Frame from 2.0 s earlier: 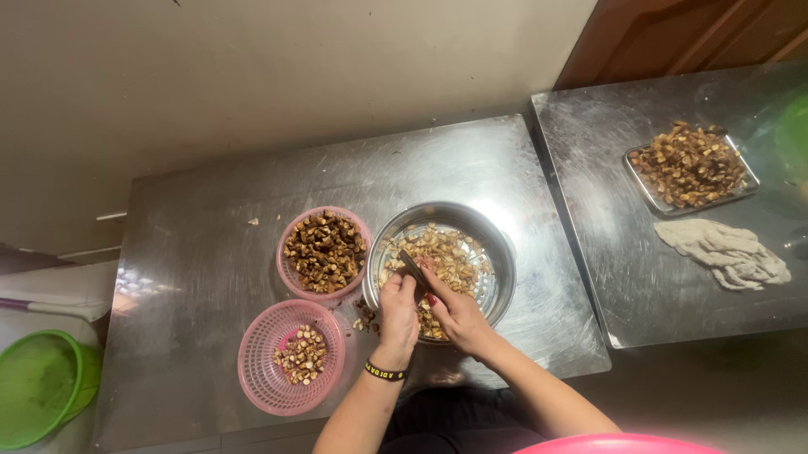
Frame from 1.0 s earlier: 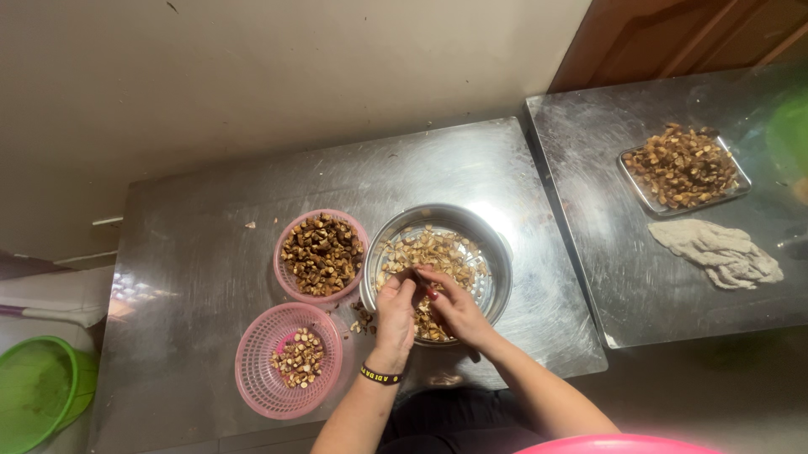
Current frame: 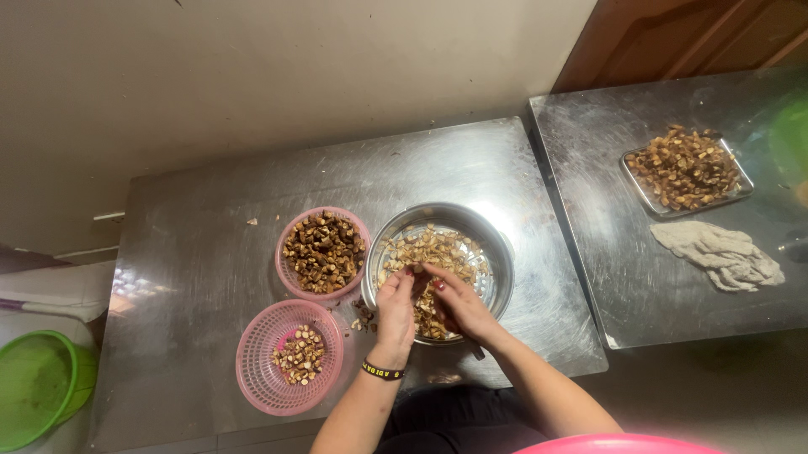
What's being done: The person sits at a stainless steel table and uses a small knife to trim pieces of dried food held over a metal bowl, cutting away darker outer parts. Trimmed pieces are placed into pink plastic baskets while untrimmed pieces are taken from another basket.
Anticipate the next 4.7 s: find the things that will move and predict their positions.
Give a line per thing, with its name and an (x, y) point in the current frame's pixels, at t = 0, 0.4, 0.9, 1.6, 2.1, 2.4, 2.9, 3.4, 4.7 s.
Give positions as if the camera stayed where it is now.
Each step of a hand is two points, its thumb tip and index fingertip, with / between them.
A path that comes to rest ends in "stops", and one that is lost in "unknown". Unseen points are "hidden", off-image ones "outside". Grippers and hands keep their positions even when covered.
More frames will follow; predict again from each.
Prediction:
small knife with wooden handle: (443, 303) (428, 294) (447, 295) (433, 297) (465, 304) (471, 293) (474, 293) (418, 308) (426, 292)
small brown dried food piece: (412, 270) (406, 274) (415, 271) (414, 281) (426, 276) hidden hidden hidden hidden
small brown dried food piece: hidden hidden hidden hidden hidden hidden (325, 261) (380, 285) (409, 287)
left hand: (407, 266)/(415, 259) (408, 269)/(421, 261) (411, 268)/(417, 262) (415, 276)/(423, 266) (423, 278)/(426, 268) (404, 272)/(407, 268) (333, 257)/(330, 250) (380, 286)/(386, 271) (416, 288)/(419, 272)
right hand: (434, 286)/(421, 264) (426, 299)/(418, 267) (446, 279)/(427, 266) (430, 303)/(426, 271) (457, 286)/(447, 262) (472, 278)/(454, 263) (474, 273)/(458, 299) (419, 316)/(405, 282) (430, 305)/(423, 274)

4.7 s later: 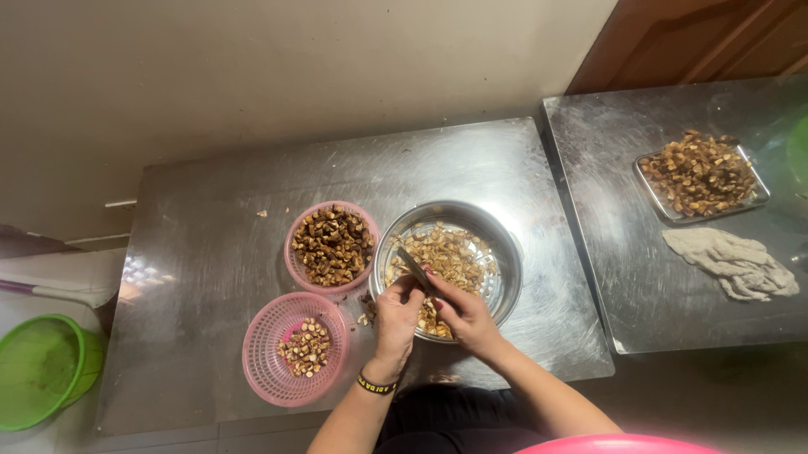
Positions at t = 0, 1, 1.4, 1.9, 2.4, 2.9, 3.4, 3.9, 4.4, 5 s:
small knife with wooden handle: (433, 290) (462, 292) (438, 294) (464, 300) (438, 293) (439, 291) (436, 296) (450, 307) (435, 297) (453, 303)
small brown dried food piece: (415, 284) (425, 271) (418, 281) (424, 273) (417, 282) (421, 281) (414, 281) (422, 278) (413, 280) (419, 274)
right hand: (436, 303)/(431, 272) (462, 283)/(447, 265) (442, 308)/(436, 269) (456, 289)/(450, 259) (441, 307)/(436, 269) (438, 302)/(435, 272) (441, 311)/(435, 272) (445, 294)/(433, 275) (438, 310)/(433, 272) (447, 301)/(440, 270)

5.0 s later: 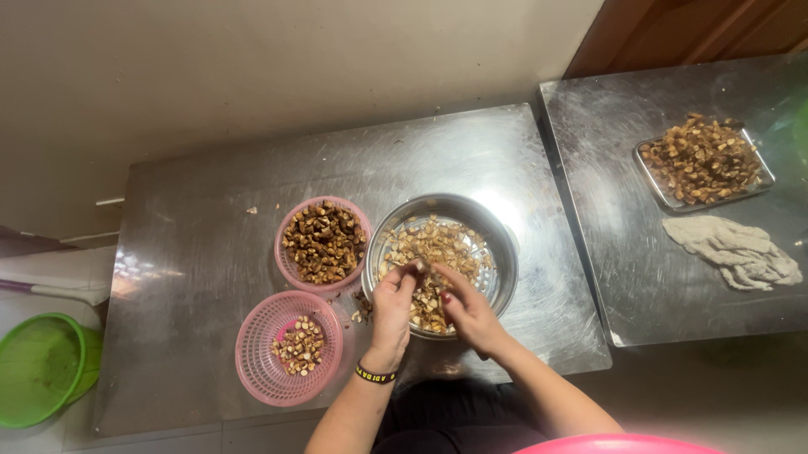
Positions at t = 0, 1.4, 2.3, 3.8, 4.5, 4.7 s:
small knife with wooden handle: (448, 298) (471, 308) (401, 320) (389, 323) (391, 317) (388, 316)
small brown dried food piece: hidden hidden (370, 304) (367, 327) (342, 295) (340, 292)
left hand: (413, 273)/(420, 262) (334, 252)/(329, 246) (379, 319)/(384, 289) (374, 326)/(380, 323) (344, 303)/(342, 283) (343, 301)/(340, 281)
right hand: (442, 296)/(435, 265) (456, 295)/(447, 267) (408, 330)/(392, 294) (400, 335)/(382, 311) (378, 304)/(359, 287) (378, 302)/(355, 285)

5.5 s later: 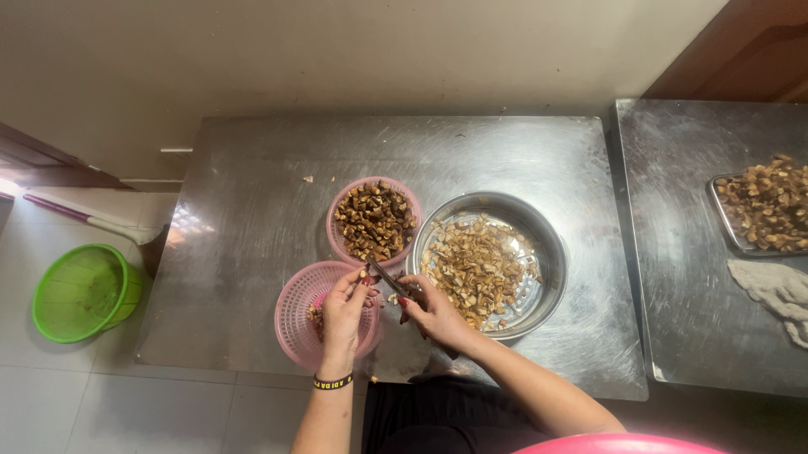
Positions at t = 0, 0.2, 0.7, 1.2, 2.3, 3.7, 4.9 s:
small knife with wooden handle: (410, 301) (413, 303) (434, 288) (476, 294) (477, 285) (482, 281) (491, 291)
small brown dried food piece: (366, 272) (361, 275) (413, 269) (457, 260) (453, 256) stops
left hand: (367, 280)/(369, 266) (364, 282)/(364, 265) (415, 270)/(424, 254) (461, 264)/(468, 250) (455, 255)/(463, 240) (459, 257)/(465, 248) (449, 254)/(456, 244)
right hand: (401, 300)/(398, 284) (402, 299)/(394, 275) (435, 297)/(431, 259) (473, 282)/(467, 254) (473, 285)/(471, 252) (483, 273)/(469, 255) (484, 282)/(480, 251)

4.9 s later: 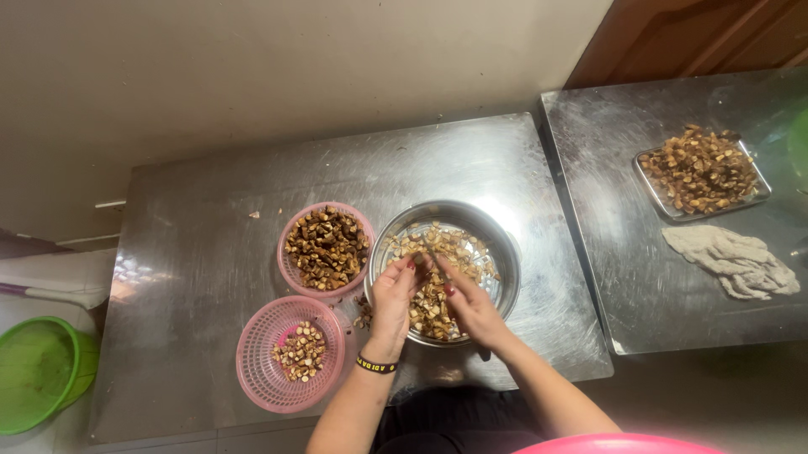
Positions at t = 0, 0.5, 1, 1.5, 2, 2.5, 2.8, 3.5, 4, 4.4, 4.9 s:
small knife with wooden handle: (456, 295) (437, 290) (466, 288) (465, 303) (483, 284) (483, 285) (474, 286) (409, 318) (406, 312) (459, 299) (437, 307)
small brown dried food piece: hidden hidden hidden hidden hidden hidden (322, 244) (375, 288) (383, 302) (409, 278) (413, 295)
left hand: (410, 266)/(416, 254) (415, 273)/(428, 264) (418, 271)/(423, 264) (430, 274)/(427, 269) (324, 248)/(326, 238) (326, 244)/(323, 233) (328, 244)/(325, 230) (374, 299)/(375, 279) (393, 301)/(393, 282) (405, 291)/(407, 273) (418, 298)/(418, 277)
right hand: (447, 288)/(439, 258) (437, 300)/(431, 268) (465, 272)/(447, 259) (454, 292)/(448, 258) (487, 273)/(471, 270) (480, 274)/(466, 294) (473, 279)/(461, 273) (408, 320)/(390, 288) (409, 325)/(403, 287) (454, 286)/(445, 261) (438, 319)/(427, 279)

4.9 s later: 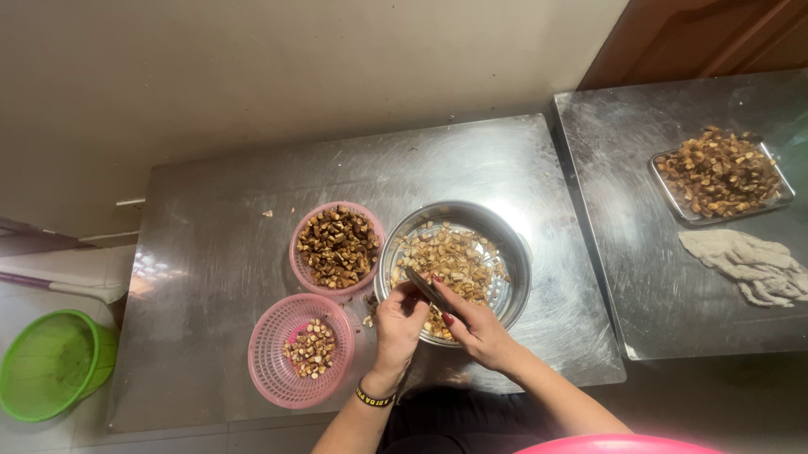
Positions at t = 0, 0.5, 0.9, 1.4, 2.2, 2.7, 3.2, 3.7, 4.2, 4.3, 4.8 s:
small knife with wooden handle: (446, 308) (439, 299) (449, 299) (442, 294) (460, 300) (441, 290) (475, 291) (441, 291) (467, 295) (475, 293) (442, 290)
small brown dried food piece: (422, 295) (421, 291) (419, 284) (425, 287) (422, 277) (421, 282) (429, 270) (419, 278) (431, 274) (427, 270) (421, 280)
left hand: (427, 298)/(427, 277) (426, 295)/(429, 283) (421, 288)/(423, 273) (427, 291)/(430, 280) (421, 285)/(425, 270) (429, 285)/(434, 277) (427, 274)/(428, 262) (424, 279)/(429, 268) (428, 277)/(429, 266) (423, 274)/(425, 265) (425, 280)/(430, 271)
right hand: (446, 320)/(436, 280) (444, 315)/(439, 284) (452, 311)/(443, 273) (445, 303)/(436, 278) (454, 301)/(444, 266) (440, 300)/(440, 270) (467, 274)/(461, 252) (441, 302)/(439, 266) (463, 278)/(450, 262) (467, 276)/(462, 255) (442, 302)/(439, 270)

